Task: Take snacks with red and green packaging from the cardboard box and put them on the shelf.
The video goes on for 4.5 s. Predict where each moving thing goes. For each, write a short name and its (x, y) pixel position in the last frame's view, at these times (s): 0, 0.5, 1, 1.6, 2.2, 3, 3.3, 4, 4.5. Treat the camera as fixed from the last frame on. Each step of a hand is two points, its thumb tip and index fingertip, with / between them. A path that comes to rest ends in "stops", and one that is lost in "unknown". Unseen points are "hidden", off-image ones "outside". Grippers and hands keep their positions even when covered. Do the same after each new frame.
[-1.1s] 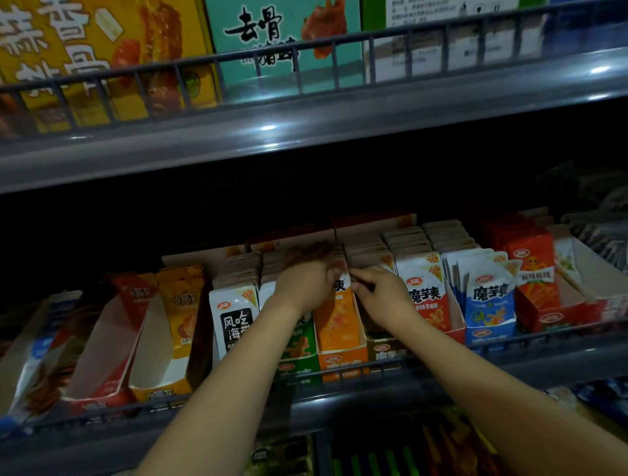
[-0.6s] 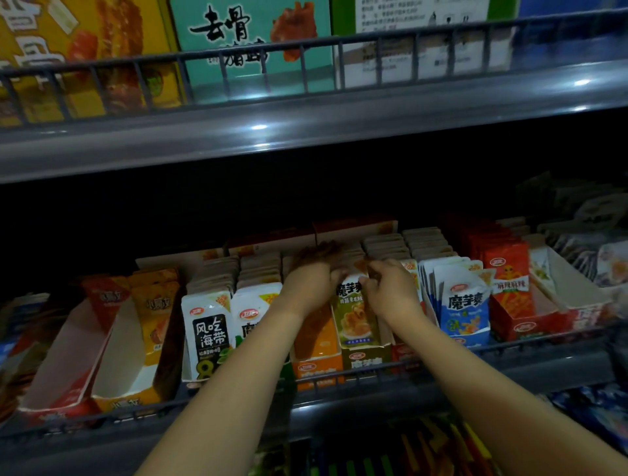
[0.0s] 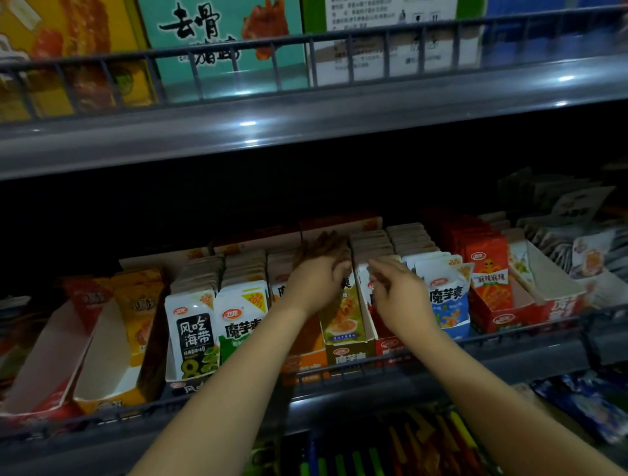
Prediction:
blue and white snack packets: (446, 292) (446, 292) (446, 292) (446, 292) (446, 292) (433, 290) (433, 290) (429, 291) (437, 293)
red and white snack packets: (373, 294) (387, 295) (385, 294) (383, 291) (387, 292) (405, 308) stops
left hand: (348, 259)/(345, 249) (381, 272)/(373, 231) (378, 281)/(372, 231) (376, 273)/(376, 231) (387, 271)/(381, 246) (429, 267)/(422, 246) (432, 261)/(418, 249) (429, 251)/(414, 224) (439, 257)/(422, 239)
right hand: (376, 277)/(369, 257) (387, 319)/(373, 299) (379, 316)/(376, 286) (369, 322)/(373, 289) (391, 308)/(381, 301) (429, 302)/(449, 265) (425, 301)/(444, 257) (423, 304)/(451, 260) (425, 309)/(457, 262)

